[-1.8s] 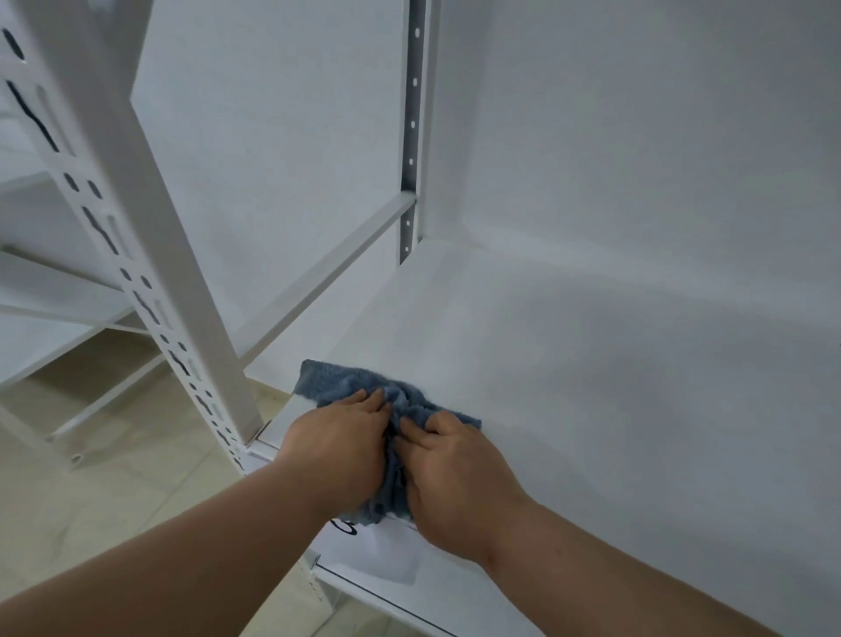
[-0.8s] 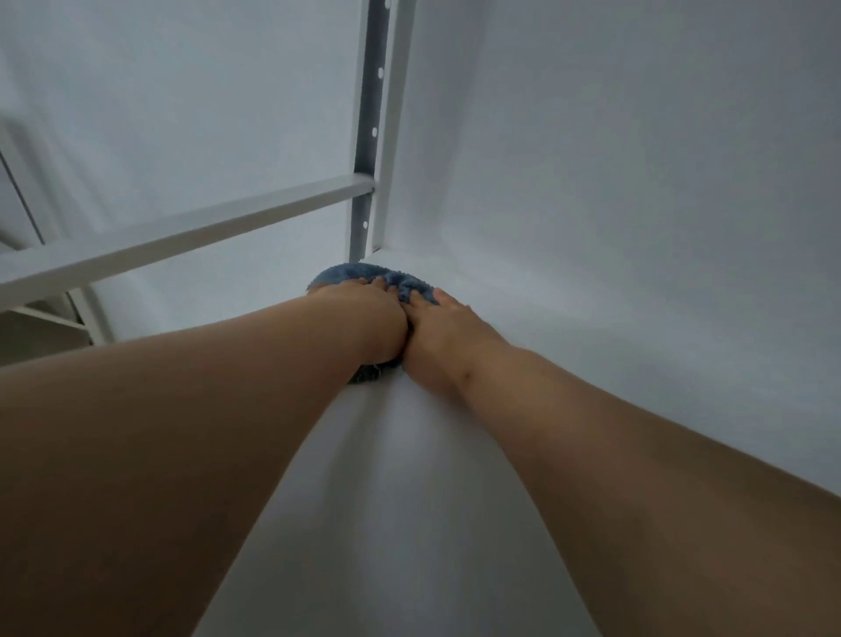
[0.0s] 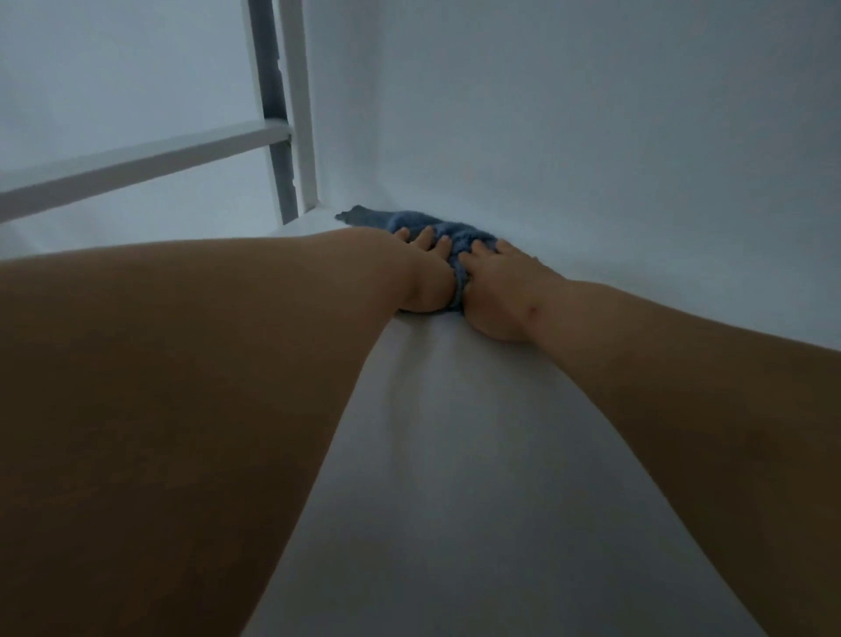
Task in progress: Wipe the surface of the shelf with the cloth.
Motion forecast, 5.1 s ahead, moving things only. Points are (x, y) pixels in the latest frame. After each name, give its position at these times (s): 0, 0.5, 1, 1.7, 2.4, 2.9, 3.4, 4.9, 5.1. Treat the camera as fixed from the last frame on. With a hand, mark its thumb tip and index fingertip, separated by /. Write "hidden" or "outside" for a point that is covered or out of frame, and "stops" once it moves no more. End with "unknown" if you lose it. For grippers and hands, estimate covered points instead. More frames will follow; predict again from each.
blue cloth: (455, 247) (445, 352) outside hidden (692, 401) (692, 327) (723, 350) hidden outside
left hand: (451, 282)/(440, 243) (436, 412)/(432, 326) outside/(403, 636) unknown
right hand: (453, 291)/(456, 253) (446, 420)/(455, 347) outside unknown

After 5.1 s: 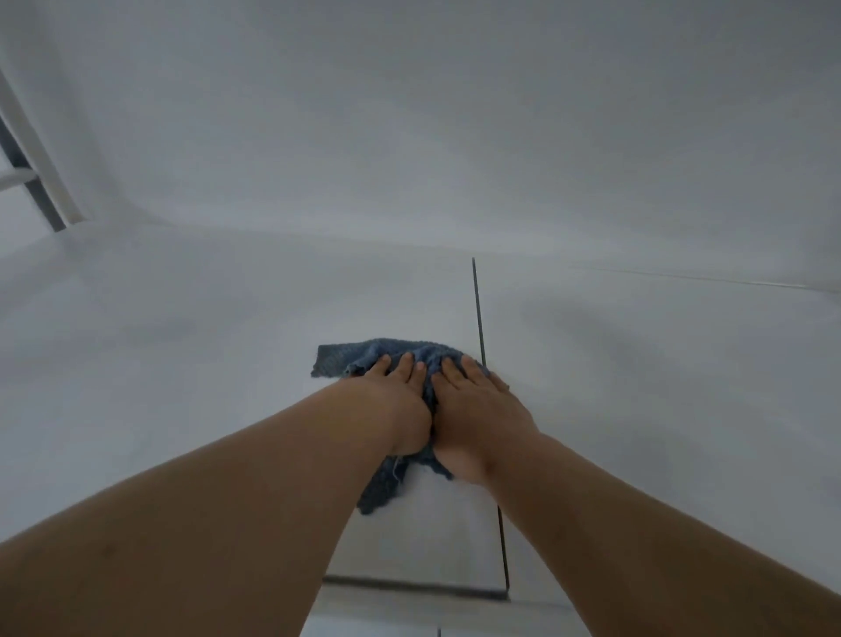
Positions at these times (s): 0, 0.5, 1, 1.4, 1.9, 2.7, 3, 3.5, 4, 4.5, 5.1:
blue cloth: (427, 377) (442, 277) (447, 255) (383, 248) (480, 257) (526, 400) (551, 507) (594, 462) (563, 304) (556, 265) (628, 365)
left hand: (419, 422)/(418, 375) (440, 310)/(438, 281) (451, 267)/(441, 242) (391, 272)/(387, 247) (494, 292)/(476, 256) (545, 457)/(520, 387) (553, 620)/(540, 504) (590, 549)/(581, 456) (573, 339)/(565, 299) (563, 285)/(551, 257) (638, 420)/(618, 361)
right hand: (422, 413)/(430, 352) (436, 306)/(439, 269) (452, 271)/(449, 260) (387, 277)/(379, 245) (483, 291)/(473, 257) (528, 452)/(519, 382) (570, 622)/(556, 493) (599, 563)/(594, 448) (558, 343)/(556, 298) (556, 296)/(550, 266) (640, 413)/(609, 364)

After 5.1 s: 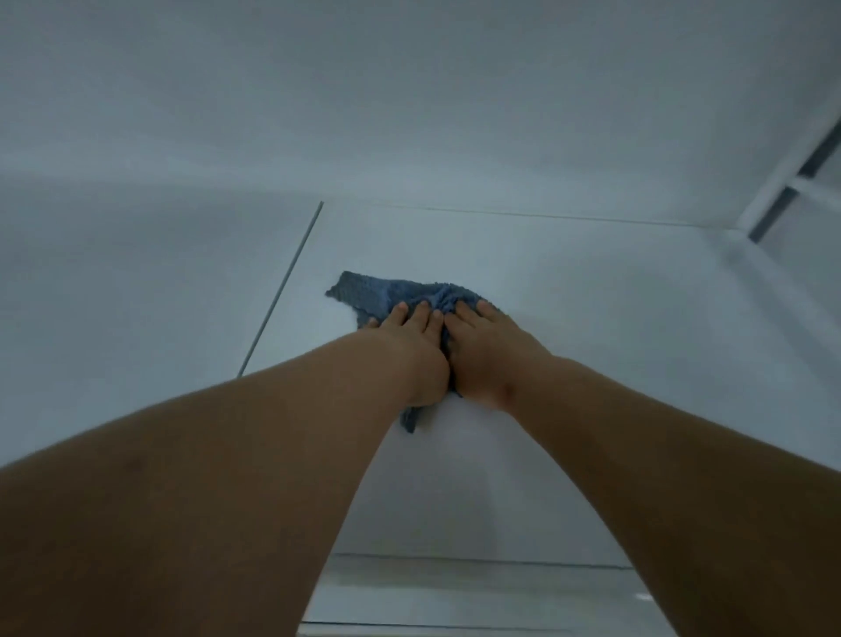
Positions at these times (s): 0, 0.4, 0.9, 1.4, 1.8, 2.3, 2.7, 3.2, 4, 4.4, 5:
blue cloth: (439, 309) (498, 462) (508, 346) (503, 219) (510, 212) (557, 326) (620, 489) (630, 395) (581, 211) (600, 236) (720, 386)
left hand: (440, 367)/(435, 305) (501, 576)/(499, 452) (512, 410)/(515, 345) (510, 254)/(500, 215) (518, 240)/(513, 206) (560, 384)/(550, 325) (622, 595)/(612, 480) (644, 479)/(630, 391) (588, 239)/(579, 205) (608, 267)/(597, 233) (723, 457)/(709, 378)
right hand: (436, 359)/(433, 309) (484, 558)/(491, 448) (496, 408)/(506, 330) (500, 255)/(497, 213) (506, 247)/(499, 212) (562, 372)/(548, 326) (632, 577)/(614, 471) (624, 471)/(625, 379) (578, 240)/(576, 210) (596, 270)/(597, 233) (723, 448)/(722, 372)

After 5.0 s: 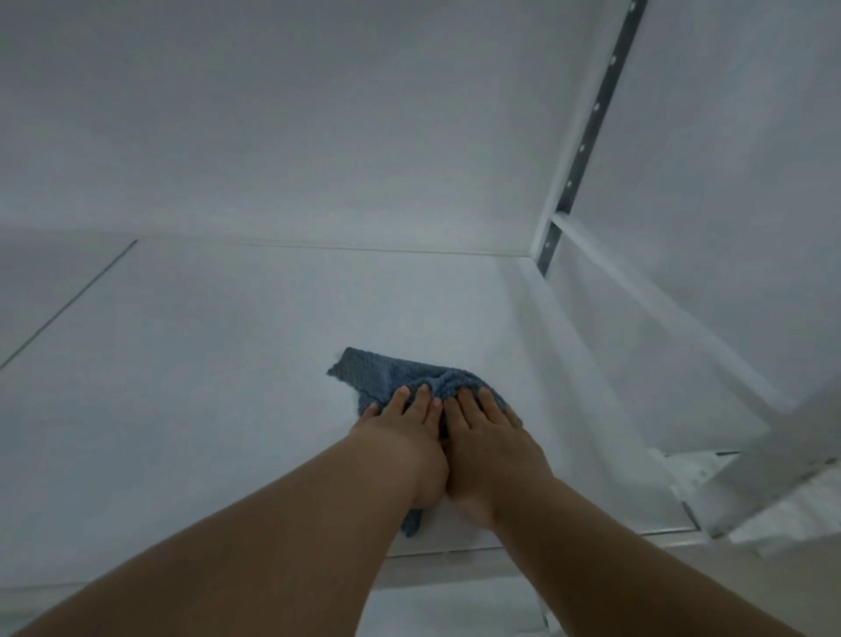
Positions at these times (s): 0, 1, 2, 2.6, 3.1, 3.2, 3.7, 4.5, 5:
blue cloth: (439, 393) (479, 261) (529, 311) (553, 468) (577, 449) (578, 434) (552, 477) (385, 533) (336, 478)
left hand: (433, 455)/(439, 387) (481, 287)/(477, 259) (528, 346)/(529, 308) (538, 576)/(548, 472) (591, 564)/(579, 446) (588, 522)/(583, 433) (556, 558)/(558, 472) (329, 474)/(338, 451) (308, 505)/(291, 517)
right hand: (431, 447)/(446, 381) (472, 291)/(480, 257) (517, 354)/(534, 313) (553, 537)/(562, 461) (573, 511)/(583, 432) (578, 493)/(589, 423) (580, 532)/(559, 460) (449, 479)/(423, 452) (332, 540)/(315, 505)

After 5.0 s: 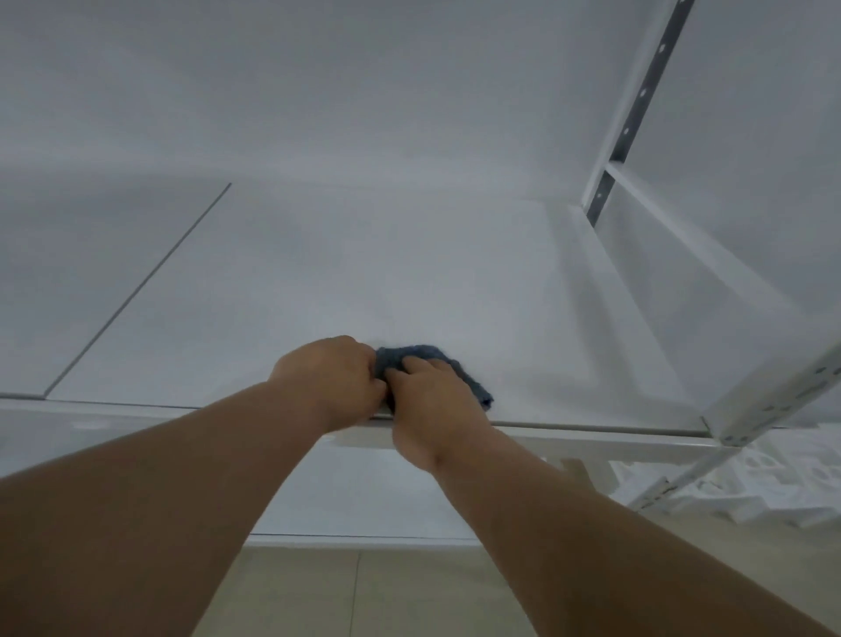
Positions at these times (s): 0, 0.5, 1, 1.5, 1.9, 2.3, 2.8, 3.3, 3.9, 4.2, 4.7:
blue cloth: (401, 363) (443, 368) (638, 372) (594, 345) (605, 330) (605, 374) (408, 400) (178, 394) (229, 522) (321, 596) (450, 563)
left hand: (380, 378)/(367, 385) (437, 396)/(425, 374) (630, 396)/(629, 376) (586, 364)/(593, 335) (600, 347)/(603, 324) (597, 384)/(601, 377) (393, 417)/(412, 397) (160, 401)/(191, 386) (204, 520)/(211, 544) (306, 537)/(304, 559) (434, 516)/(428, 529)
right hand: (397, 406)/(384, 384) (444, 404)/(420, 365) (639, 411)/(616, 364) (611, 383)/(591, 332) (613, 363)/(605, 320) (623, 408)/(599, 358) (439, 437)/(410, 375) (209, 422)/(182, 366) (268, 532)/(242, 503) (350, 605)/(345, 582) (488, 546)/(484, 541)

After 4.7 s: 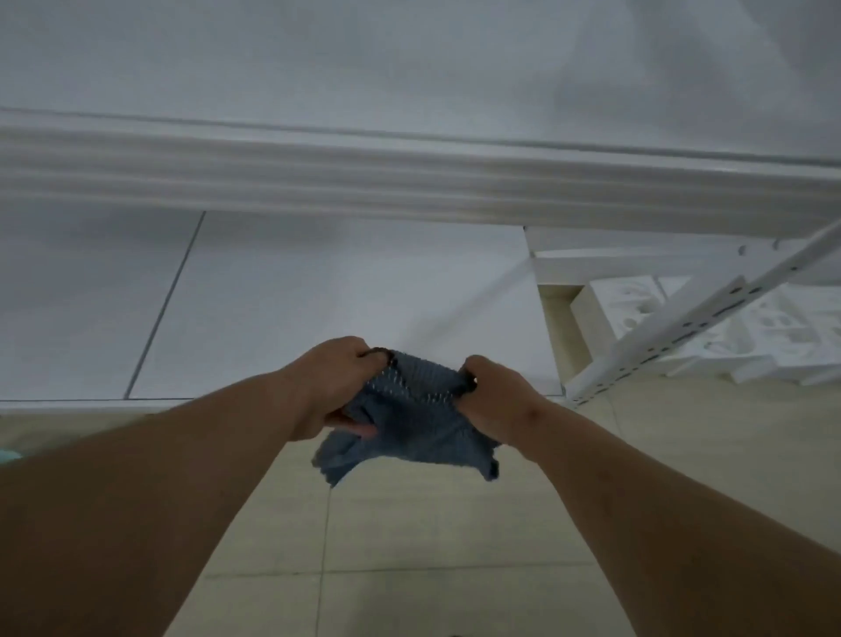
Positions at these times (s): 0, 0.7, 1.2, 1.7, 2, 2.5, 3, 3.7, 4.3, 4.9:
blue cloth: (413, 414) (439, 361) (446, 320) (502, 329) (414, 324) (347, 344) (340, 340) (338, 340) (334, 330) (321, 282)
left hand: (390, 357)/(383, 374) (439, 368)/(437, 355) (444, 329)/(448, 307) (492, 345)/(503, 318) (408, 341)/(414, 321) (337, 362)/(339, 354) (320, 360)/(316, 356) (331, 370)/(326, 362) (325, 354)/(319, 356) (314, 312)/(313, 296)
right hand: (466, 393)/(460, 388) (434, 381)/(434, 352) (444, 338)/(449, 308) (491, 345)/(512, 319) (407, 347)/(422, 314) (346, 378)/(339, 348) (338, 376)/(342, 375) (331, 375)/(330, 359) (328, 360)/(324, 332) (319, 312)/(319, 287)

